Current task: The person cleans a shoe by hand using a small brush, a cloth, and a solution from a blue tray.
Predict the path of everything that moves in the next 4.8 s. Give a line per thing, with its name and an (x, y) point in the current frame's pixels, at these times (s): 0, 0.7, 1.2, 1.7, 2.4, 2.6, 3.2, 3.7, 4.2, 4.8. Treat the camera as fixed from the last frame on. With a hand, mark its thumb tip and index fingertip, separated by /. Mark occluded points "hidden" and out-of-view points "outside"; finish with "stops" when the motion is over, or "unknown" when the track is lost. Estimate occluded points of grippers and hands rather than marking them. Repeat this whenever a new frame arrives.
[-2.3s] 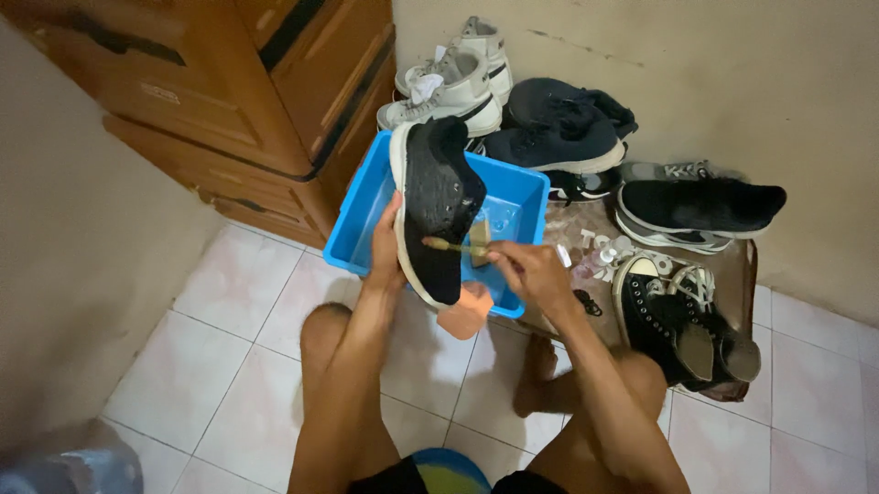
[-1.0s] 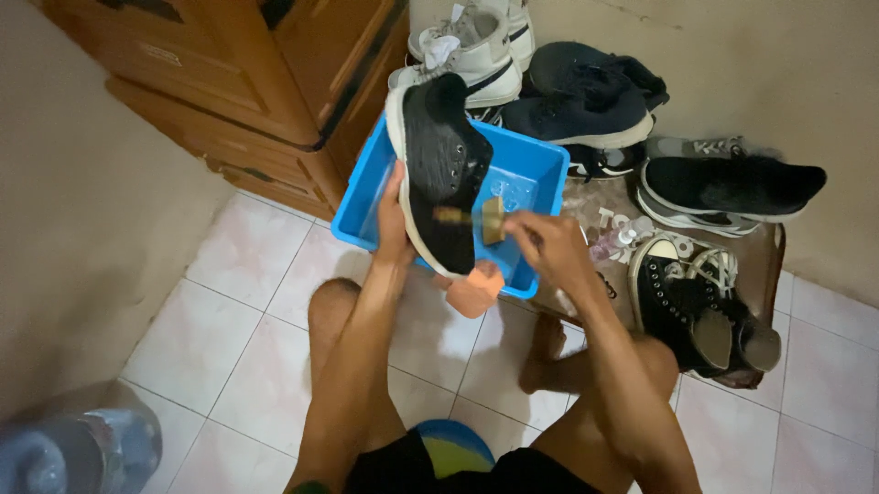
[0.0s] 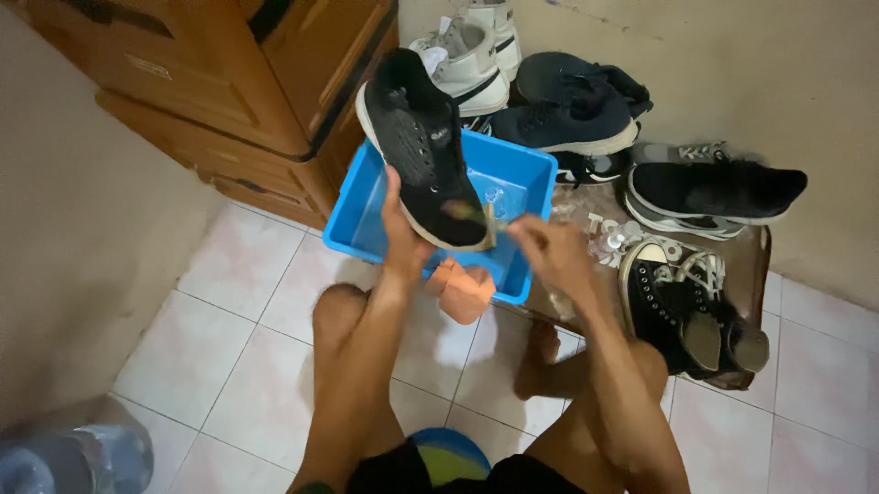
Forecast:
black sneaker with white sole: (419, 148) (407, 140) (405, 144) (408, 152) (398, 145) (394, 148) (410, 167) (430, 179) (439, 189) (433, 190)
yellowish toothbrush: (492, 222) (493, 233) (512, 220) (489, 238) (475, 231) (490, 213) (507, 201) (475, 226) (480, 239) (469, 262)
left hand: (383, 159)/(424, 147) (376, 159)/(417, 139) (367, 161)/(408, 138) (363, 170)/(413, 142) (382, 164)/(403, 157) (371, 171)/(389, 157) (405, 196)/(412, 168) (407, 199)/(430, 182) (426, 216)/(436, 192) (409, 214)/(427, 200)
right hand: (512, 231)/(508, 239) (516, 239)/(514, 248) (530, 231)/(528, 240) (497, 242)/(503, 248) (479, 237)/(490, 240) (494, 213)/(498, 225) (530, 214)/(520, 237) (512, 239)/(502, 241) (523, 246)/(521, 244) (497, 261)/(496, 260)

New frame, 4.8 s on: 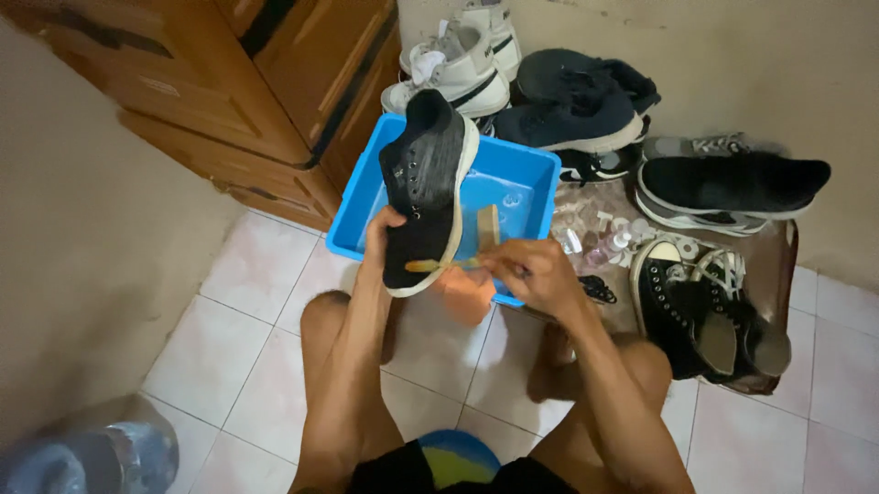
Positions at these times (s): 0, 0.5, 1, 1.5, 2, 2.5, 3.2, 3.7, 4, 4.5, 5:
black sneaker with white sole: (426, 192) (427, 212) (427, 216) (401, 203) (418, 204) (417, 200) (388, 189) (379, 202) (405, 214) (493, 245) (475, 286)
yellowish toothbrush: (455, 263) (488, 199) (503, 170) (448, 212) (472, 195) (434, 204) (446, 227) (454, 240) (448, 237) (438, 233) (438, 233)
orange cloth: (466, 294) (466, 294) (466, 294) (466, 294) (466, 294) (466, 294) (466, 294) (466, 294) (457, 284) (569, 343) (538, 258)
left hand: (403, 217)/(421, 202) (396, 233)/(414, 218) (393, 252)/(412, 231) (391, 241)/(416, 218) (392, 243)/(424, 220) (387, 241)/(418, 213) (384, 215)/(385, 196) (379, 238)/(366, 204) (392, 238)/(389, 210) (473, 258)/(472, 228) (506, 254)/(496, 225)
right hand: (482, 261)/(483, 261) (514, 210)/(502, 216) (524, 192)/(517, 205) (476, 233)/(476, 243) (497, 210)/(502, 220) (469, 217)/(472, 225) (499, 232)/(500, 237) (470, 246)/(501, 275) (461, 280)/(475, 273) (582, 315)/(602, 304) (569, 266)/(600, 243)

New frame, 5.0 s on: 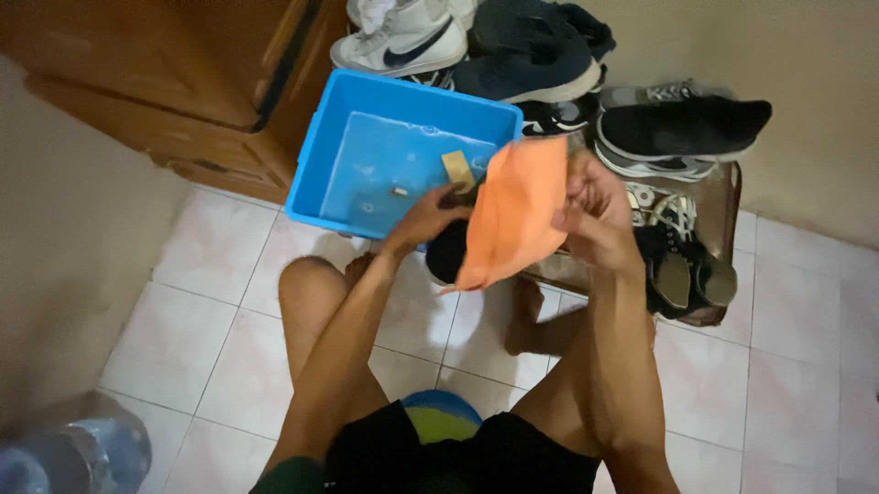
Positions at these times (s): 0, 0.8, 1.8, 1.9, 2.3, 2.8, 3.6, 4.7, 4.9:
black sneaker with white sole: (453, 244) (467, 201) stops
orange cloth: (515, 210) (358, 86) (386, 156) (390, 165) (389, 163) (386, 158) hidden (397, 170) (401, 174)
left hand: (483, 211)/(471, 183) (351, 108)/(342, 102) (367, 161)/(371, 163) (373, 170)/(373, 163) (378, 180)/(372, 153) (381, 166)/(373, 167) (397, 162)/(389, 152) (383, 167)/(377, 161) (398, 186)/(383, 155)
right hand: (547, 213)/(577, 188) (375, 102)/(360, 86) (394, 153)/(395, 151) (398, 161)/(387, 151) (395, 155)/(396, 148) (397, 154)/(401, 128) (399, 157)/(398, 145) (389, 155)/(399, 154) (398, 154)/(404, 160)

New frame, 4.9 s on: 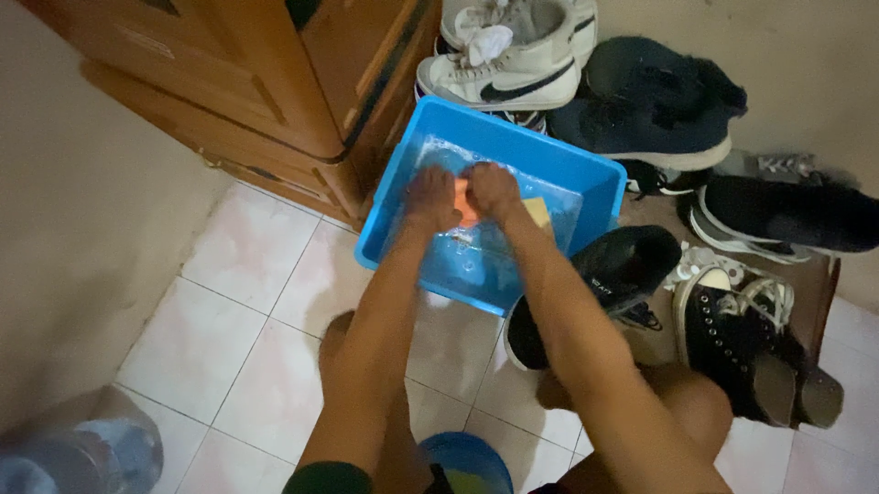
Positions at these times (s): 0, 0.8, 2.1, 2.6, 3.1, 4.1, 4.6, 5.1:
orange cloth: (464, 202) (459, 221) (457, 214) (456, 215) (455, 219) (470, 214) (458, 185) hidden
left hand: (460, 214)/(448, 179) (431, 200)/(433, 188) (452, 198)/(445, 177) (442, 209)/(439, 179) (447, 202)/(441, 179) (457, 227)/(454, 195) (461, 207)/(462, 200) (477, 208)/(470, 208)
right hand: (470, 184)/(473, 189) (460, 199)/(462, 192) (474, 185)/(480, 181) (468, 205)/(461, 178) (455, 210)/(463, 197) (484, 223)/(478, 204) (476, 180)/(466, 160) (479, 180)/(467, 171)

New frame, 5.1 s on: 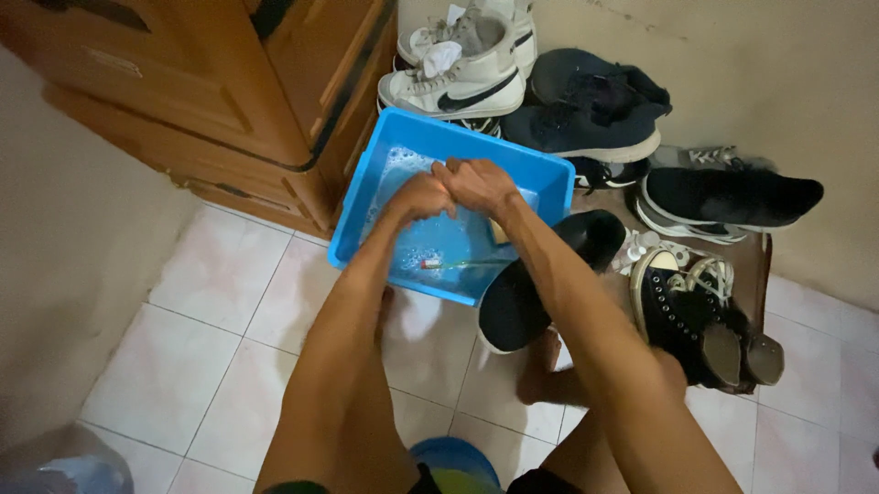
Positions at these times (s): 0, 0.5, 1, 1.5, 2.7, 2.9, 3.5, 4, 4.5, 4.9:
orange cloth: hidden hidden hidden (430, 192) (448, 225) (440, 213) hidden hidden (469, 189) (425, 163)
left hand: (454, 208)/(448, 208) (447, 193)/(438, 203) (448, 188)/(442, 193) (407, 201)/(406, 200) (472, 230)/(478, 203) (473, 211)/(470, 199) (467, 210)/(462, 211) (455, 201)/(450, 216) (469, 230)/(459, 179) (422, 193)/(405, 174)
right hand: (454, 181)/(442, 174) (456, 187)/(457, 189) (455, 200)/(456, 195) (479, 211)/(450, 162) (468, 186)/(467, 186) (460, 180)/(447, 171) (470, 195)/(467, 194) (470, 197)/(475, 204) (485, 188)/(484, 179) (471, 196)/(464, 150)

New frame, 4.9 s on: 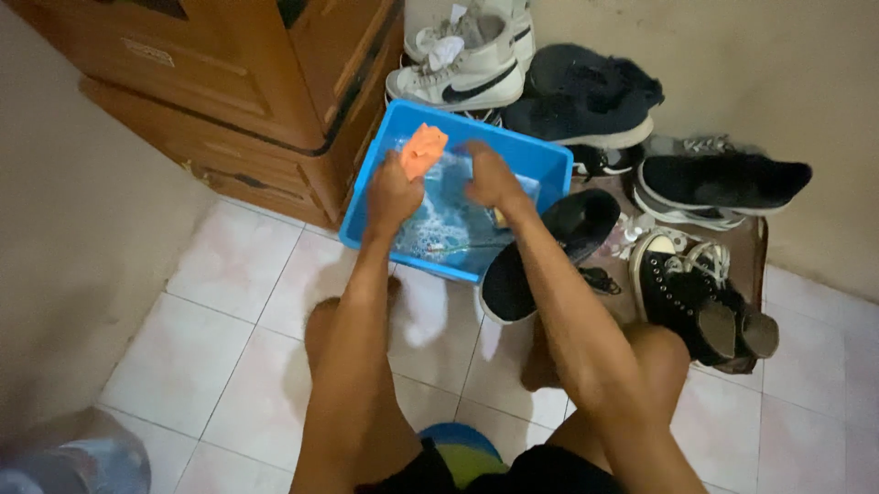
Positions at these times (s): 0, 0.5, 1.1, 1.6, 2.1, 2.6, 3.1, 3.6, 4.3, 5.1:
orange cloth: (422, 151) (480, 162) (529, 240) (536, 310) (577, 318) (543, 302) (621, 278) (565, 230) (555, 264) (532, 252)
left hand: (419, 179)/(404, 163) (470, 175)/(460, 158) (547, 269)/(518, 212) (500, 258)/(486, 259) (574, 254)/(590, 239) (413, 223)/(429, 232) (476, 136)/(496, 139) (573, 292)/(589, 250) (520, 220)/(537, 230) (530, 241)/(527, 209)
right hand: (466, 183)/(459, 140) (486, 166)/(495, 171) (517, 176)/(529, 175) (561, 288)/(558, 271) (652, 265)/(637, 269) (644, 298)/(626, 279) (688, 310)/(655, 287) (547, 258)/(525, 244) (526, 294)/(509, 267) (714, 335)/(655, 287)

